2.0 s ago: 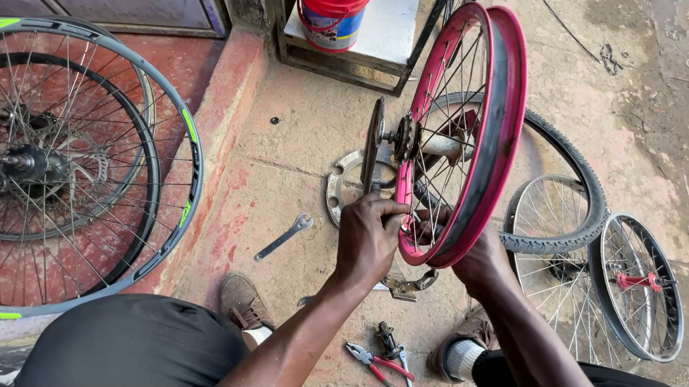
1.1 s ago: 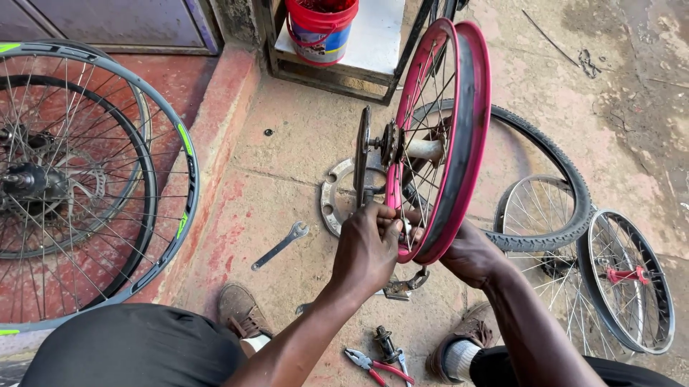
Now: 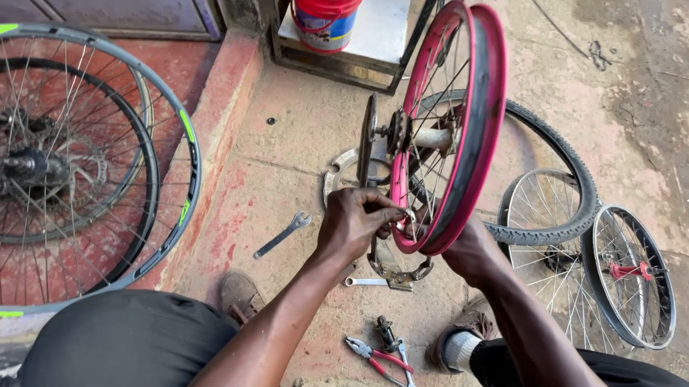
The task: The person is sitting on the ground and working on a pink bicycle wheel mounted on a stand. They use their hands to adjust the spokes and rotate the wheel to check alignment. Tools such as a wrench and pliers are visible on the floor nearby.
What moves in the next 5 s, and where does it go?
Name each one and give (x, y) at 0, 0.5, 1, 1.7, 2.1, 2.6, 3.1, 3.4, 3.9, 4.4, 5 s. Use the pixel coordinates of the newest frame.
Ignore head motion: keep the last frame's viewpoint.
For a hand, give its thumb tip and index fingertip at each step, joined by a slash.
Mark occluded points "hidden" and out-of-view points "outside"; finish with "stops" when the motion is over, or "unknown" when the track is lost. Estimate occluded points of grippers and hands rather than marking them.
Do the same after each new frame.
small silver spoke wrench: (407, 218) (406, 215) (401, 215) (408, 216) (409, 218) (408, 217) (413, 215) (412, 214) (410, 211) (408, 209) (408, 204)
left hand: (398, 211)/(398, 209) (393, 217)/(400, 209) (390, 213)/(401, 202) (401, 220)/(410, 208) (396, 219)/(404, 208) (399, 210)/(401, 204) (379, 197)/(396, 184) (387, 198)/(397, 176) (401, 209)/(407, 196) (405, 206)/(407, 205) (403, 206)/(403, 208)
right hand: (424, 210)/(422, 204) (422, 201)/(421, 196) (422, 202)/(421, 198) (419, 206)/(420, 202) (412, 207)/(414, 203) (424, 211)/(425, 206) (415, 213)/(419, 207) (409, 213)/(413, 208) (419, 207)/(423, 202) (416, 217)/(422, 210) (416, 210)/(425, 199)

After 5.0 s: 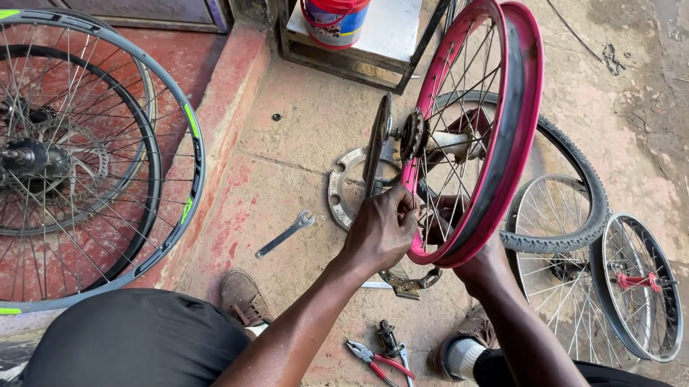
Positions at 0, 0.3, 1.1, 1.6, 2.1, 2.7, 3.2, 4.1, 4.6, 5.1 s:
small silver spoke wrench: (419, 211) (420, 213) (421, 216) (423, 217) (425, 218) (425, 227) (427, 224) (430, 218) (423, 223) (426, 228)
left hand: (414, 212)/(414, 215) (415, 212)/(413, 216) (413, 214)/(413, 220) (420, 220)/(415, 224) (421, 221)/(421, 215) (425, 208)/(399, 198) (423, 204)/(405, 204) (426, 207)/(413, 219) (423, 208)/(412, 225) (422, 208)/(415, 229)
right hand: (426, 216)/(435, 205) (426, 217)/(437, 205) (420, 224)/(429, 213) (430, 223)/(431, 218) (427, 218)/(427, 215) (431, 213)/(434, 211) (434, 219)/(438, 217) (438, 234)/(441, 227) (429, 236)/(441, 231) (438, 209)/(425, 205)

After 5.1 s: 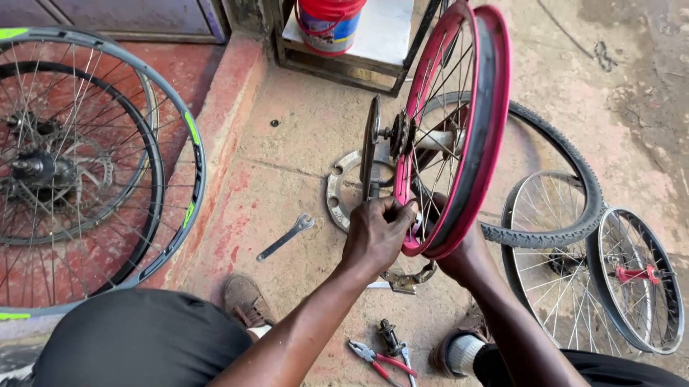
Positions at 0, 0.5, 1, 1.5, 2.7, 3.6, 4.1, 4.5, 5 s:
left hand: (411, 203)/(406, 225) (378, 182)/(382, 202) (399, 194)/(401, 206) (400, 202)/(404, 214) (404, 190)/(408, 183) (406, 194)/(411, 195) (404, 205)/(406, 192) (404, 205)/(409, 194) (405, 197)/(409, 186)
right hand: (427, 205)/(416, 202) (404, 220)/(411, 214) (403, 214)/(410, 209) (417, 210)/(422, 205) (410, 197)/(410, 194) (450, 185)/(449, 190) (423, 223)/(423, 201) (420, 217)/(426, 204) (418, 213)/(419, 205)

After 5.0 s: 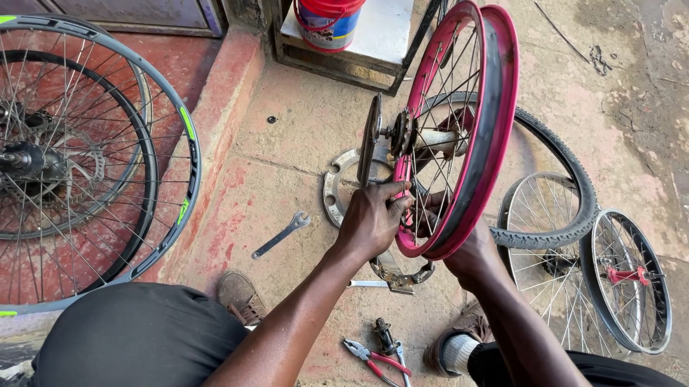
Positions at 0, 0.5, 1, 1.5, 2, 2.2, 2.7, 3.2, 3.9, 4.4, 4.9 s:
left hand: (407, 197)/(411, 186) (407, 192)/(412, 189) (410, 196)/(409, 192) (409, 210)/(404, 202) (419, 206)/(403, 208) (416, 210)/(400, 211) (415, 215)/(410, 207) (402, 213)/(400, 209) (413, 216)/(400, 214) (417, 209)/(402, 205) (423, 205)/(399, 223)
right hand: (420, 213)/(420, 205) (407, 218)/(414, 210) (416, 215)/(419, 209) (416, 225)/(411, 211) (415, 229)/(420, 211) (417, 223)/(421, 208) (414, 218)/(413, 207) (414, 220)/(416, 214) (413, 231)/(424, 234) (413, 225)/(419, 235) (438, 221)/(433, 228)

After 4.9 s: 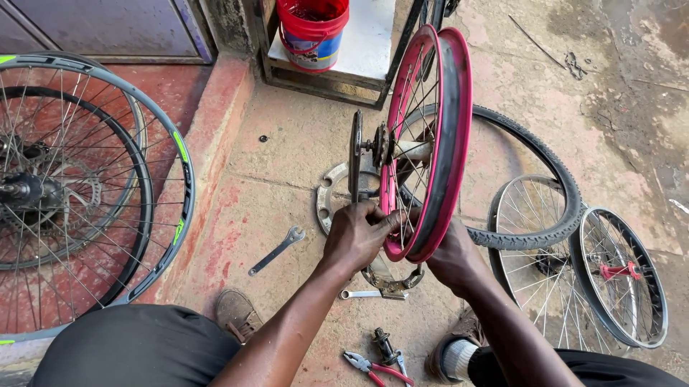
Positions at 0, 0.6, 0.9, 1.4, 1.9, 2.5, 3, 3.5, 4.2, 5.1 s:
small silver spoke wrench: hidden hidden hidden (394, 223) (393, 220) (389, 207) (394, 220) (396, 216) (393, 225) (395, 223)
left hand: (403, 210)/(384, 228) (397, 220)/(384, 233) (390, 218)/(383, 234) (386, 212)/(392, 211) (387, 210)/(390, 213) (389, 208)/(390, 205) (396, 211)/(393, 214) (393, 212)/(384, 211) (387, 224)/(385, 218) (386, 230)/(387, 218)
right hand: (419, 225)/(415, 232) (401, 228)/(402, 224) (396, 224)/(405, 224) (406, 226)/(401, 228) (387, 228)/(401, 224) (420, 219)/(433, 224) (397, 227)/(398, 211) (399, 215)/(400, 204) (400, 221)/(398, 215) (410, 210)/(402, 209)

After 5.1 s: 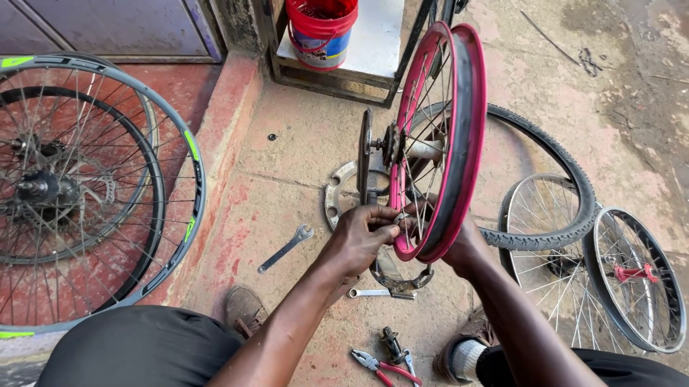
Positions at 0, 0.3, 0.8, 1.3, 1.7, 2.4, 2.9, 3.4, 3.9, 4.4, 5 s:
left hand: (395, 230)/(395, 217) (387, 221)/(386, 216) (386, 215)/(391, 210) (379, 212)/(375, 203) (386, 202)/(397, 179) (399, 218)/(398, 200) (392, 190)/(393, 189) (404, 201)/(403, 195) (402, 201)/(402, 200) (399, 204)/(402, 205) (403, 199)/(402, 199)
right hand: (419, 209)/(411, 209) (408, 221)/(411, 213) (413, 220)/(415, 212) (410, 218)/(411, 208) (426, 217)/(426, 206) (429, 226)/(429, 212) (424, 224)/(423, 208) (422, 223)/(421, 206) (438, 215)/(428, 206) (446, 202)/(426, 203) (431, 200)/(420, 199)

